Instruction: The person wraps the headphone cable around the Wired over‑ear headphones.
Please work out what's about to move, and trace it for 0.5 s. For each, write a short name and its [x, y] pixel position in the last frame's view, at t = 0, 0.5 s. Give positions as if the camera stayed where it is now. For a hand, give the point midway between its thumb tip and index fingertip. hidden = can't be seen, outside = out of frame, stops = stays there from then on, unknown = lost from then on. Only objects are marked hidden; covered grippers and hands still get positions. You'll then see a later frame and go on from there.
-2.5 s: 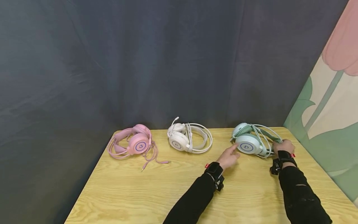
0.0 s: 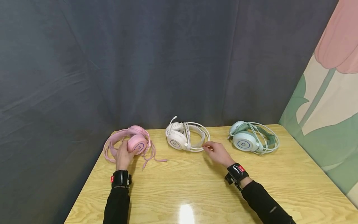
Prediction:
pink wired headphones: [129, 142] [131, 125]
right hand: [207, 147] [194, 139]

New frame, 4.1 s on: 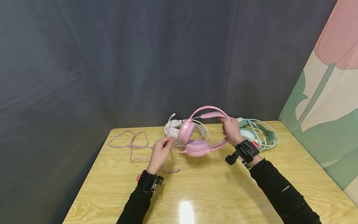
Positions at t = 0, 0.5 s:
left hand: [179, 141] [199, 145]

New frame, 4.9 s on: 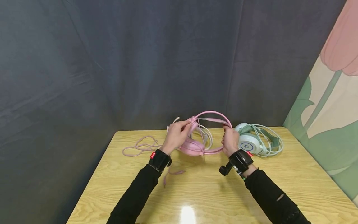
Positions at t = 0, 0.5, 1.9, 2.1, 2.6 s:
pink wired headphones: [204, 134] [205, 130] [203, 127] [205, 126] [207, 119]
left hand: [195, 123] [201, 137] [205, 155] [204, 155] [193, 153]
right hand: [227, 128] [231, 129] [231, 128] [234, 129] [236, 124]

